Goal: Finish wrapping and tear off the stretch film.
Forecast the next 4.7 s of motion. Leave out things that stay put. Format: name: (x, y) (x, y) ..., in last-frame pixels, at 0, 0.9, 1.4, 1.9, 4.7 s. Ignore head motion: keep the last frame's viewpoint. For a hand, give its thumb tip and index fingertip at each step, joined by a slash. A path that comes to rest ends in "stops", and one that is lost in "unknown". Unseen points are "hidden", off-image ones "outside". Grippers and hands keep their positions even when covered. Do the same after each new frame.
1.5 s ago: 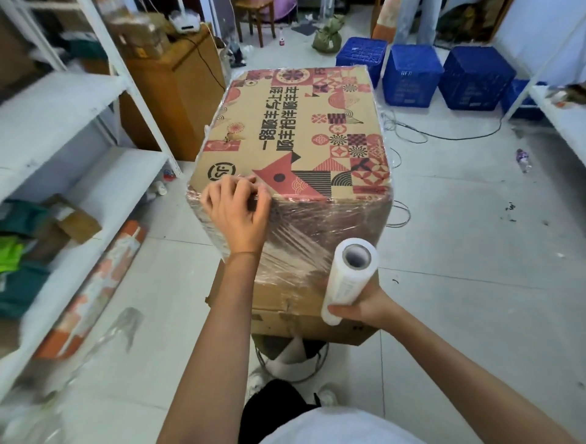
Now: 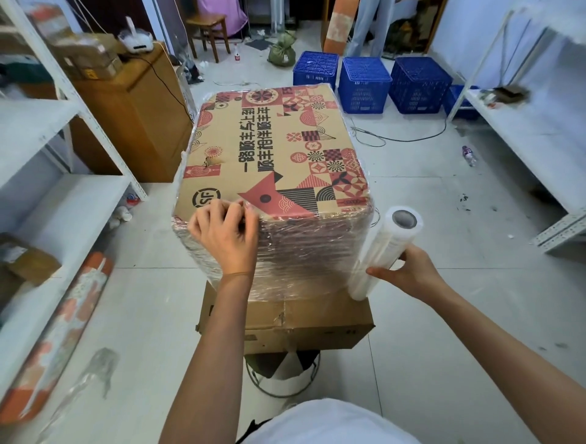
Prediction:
roll of clear stretch film: (383, 253) (375, 237) (379, 236) stops
right hand: (367, 271)/(378, 252) (359, 249)/(362, 227) (371, 256)/(367, 228) (370, 255)/(368, 225) (377, 261)/(375, 249)

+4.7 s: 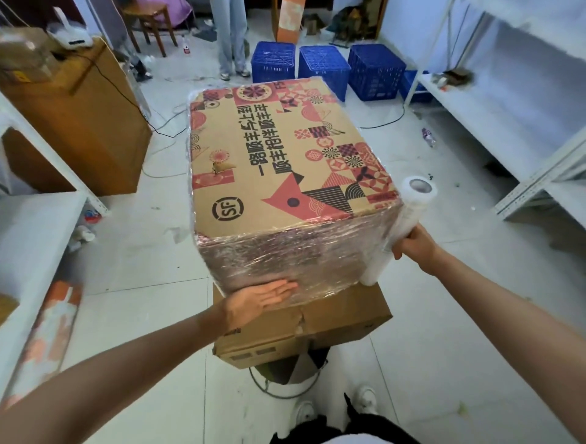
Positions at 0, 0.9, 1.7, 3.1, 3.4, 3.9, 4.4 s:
roll of clear stretch film: (399, 229) (391, 234) (398, 217) (422, 212) (427, 219) (426, 219) (418, 220)
left hand: (272, 301)/(286, 276) (398, 223)/(396, 194) (408, 208)/(403, 190) (408, 192)/(391, 198) (403, 191)/(390, 202) (395, 202)/(390, 204) (405, 198)/(397, 206)
right hand: (398, 255)/(393, 243) (392, 255)/(382, 238) (396, 239)/(392, 219) (405, 200)/(394, 182) (407, 197)/(393, 190) (403, 196)/(400, 195) (397, 193)/(393, 193)

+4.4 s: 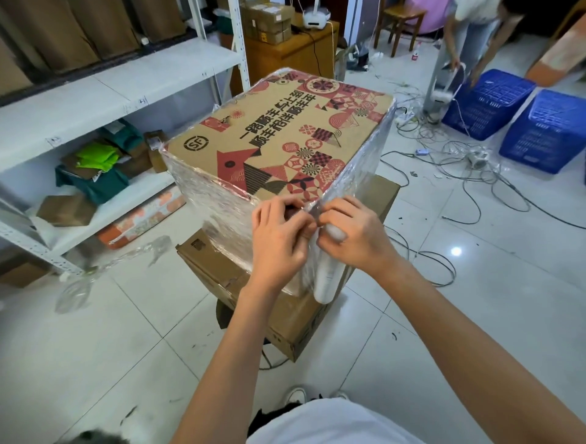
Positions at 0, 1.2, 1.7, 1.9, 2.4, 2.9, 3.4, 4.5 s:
roll of clear stretch film: (328, 262) (337, 251) (344, 252) (348, 254) (353, 265) (357, 265) (356, 262) (363, 280)
left hand: (309, 222)/(307, 228) (317, 224)/(305, 210) (315, 224)/(304, 211) (315, 225)/(307, 212) (320, 228)/(312, 217) (323, 231)/(315, 220) (316, 225)/(307, 212) (317, 227)/(314, 214)
right hand: (323, 221)/(323, 219) (318, 236)/(349, 217) (330, 235)/(360, 219) (334, 237)/(364, 221) (340, 254)/(370, 238) (342, 256)/(375, 239) (349, 232)/(379, 230) (354, 250)/(388, 249)

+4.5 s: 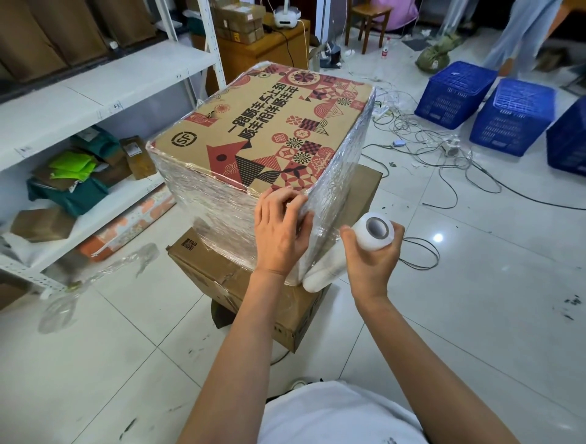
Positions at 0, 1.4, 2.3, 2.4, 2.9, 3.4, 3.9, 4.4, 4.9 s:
roll of clear stretch film: (353, 251) (327, 251) (333, 244) (329, 246) (341, 246) (347, 254) (363, 258) (350, 242) (344, 238)
left hand: (306, 207)/(302, 193) (302, 219)/(299, 220) (300, 213)/(299, 215) (300, 216)/(300, 216) (308, 210)/(304, 215) (307, 206)/(304, 216) (307, 204)/(304, 213) (325, 218)/(320, 193) (315, 212)/(315, 182)
right hand: (343, 224)/(375, 220) (316, 242)/(319, 224) (322, 241)/(326, 221) (319, 244)/(320, 224) (331, 242)/(337, 226) (337, 255)/(347, 235) (370, 246)/(374, 235) (346, 212)/(366, 204) (323, 224)/(346, 215)

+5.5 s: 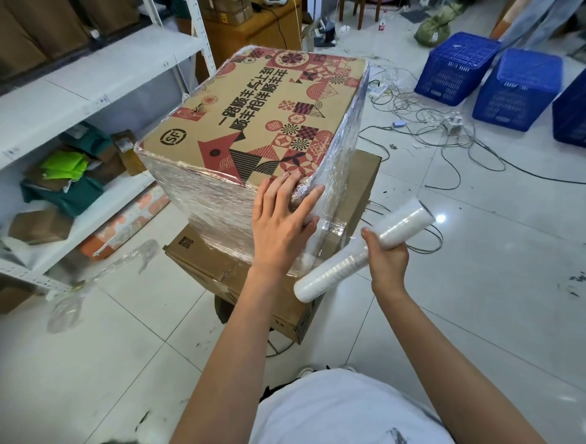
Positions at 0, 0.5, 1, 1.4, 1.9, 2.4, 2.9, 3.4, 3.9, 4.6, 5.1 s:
roll of clear stretch film: (364, 250) (370, 259) (354, 244) (348, 247) (351, 250) (370, 260) (382, 273) (366, 266) (354, 269) (361, 259) (389, 276)
left hand: (311, 210)/(318, 179) (309, 207)/(315, 178) (324, 218)/(318, 175) (319, 225)/(314, 186) (316, 220)/(305, 173) (312, 220)/(305, 176) (319, 218)/(305, 176) (307, 217)/(303, 173) stops
right hand: (363, 231)/(374, 230) (379, 236)/(382, 244) (347, 242)/(371, 227) (333, 243)/(362, 235) (341, 238)/(355, 238) (364, 244)/(376, 259) (382, 256)/(387, 277) (353, 256)/(376, 262) (341, 250)/(362, 259) (345, 252)/(361, 258) (372, 261)/(386, 278)

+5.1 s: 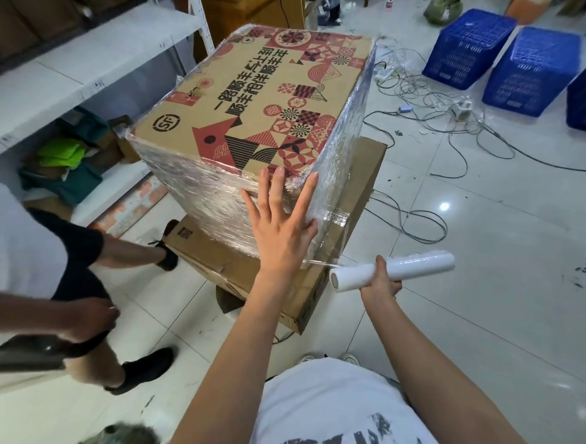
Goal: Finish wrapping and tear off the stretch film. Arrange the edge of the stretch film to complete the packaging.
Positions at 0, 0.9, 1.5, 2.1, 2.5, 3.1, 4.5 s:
roll of clear stretch film: (393, 270) (416, 279) (417, 273) (374, 271) (385, 278) (362, 279) (232, 261)
left hand: (313, 209)/(305, 167) (315, 214)/(307, 170) (312, 215)/(310, 170) (311, 207)/(300, 158) (323, 219)/(311, 173) (310, 221)/(281, 190) (195, 227)/(193, 243)
right hand: (375, 255)/(390, 272) (400, 257)/(411, 281) (388, 266)/(422, 277) (384, 302)/(392, 266) (387, 308)/(399, 272) (374, 318)/(383, 280) (255, 284)/(250, 248)

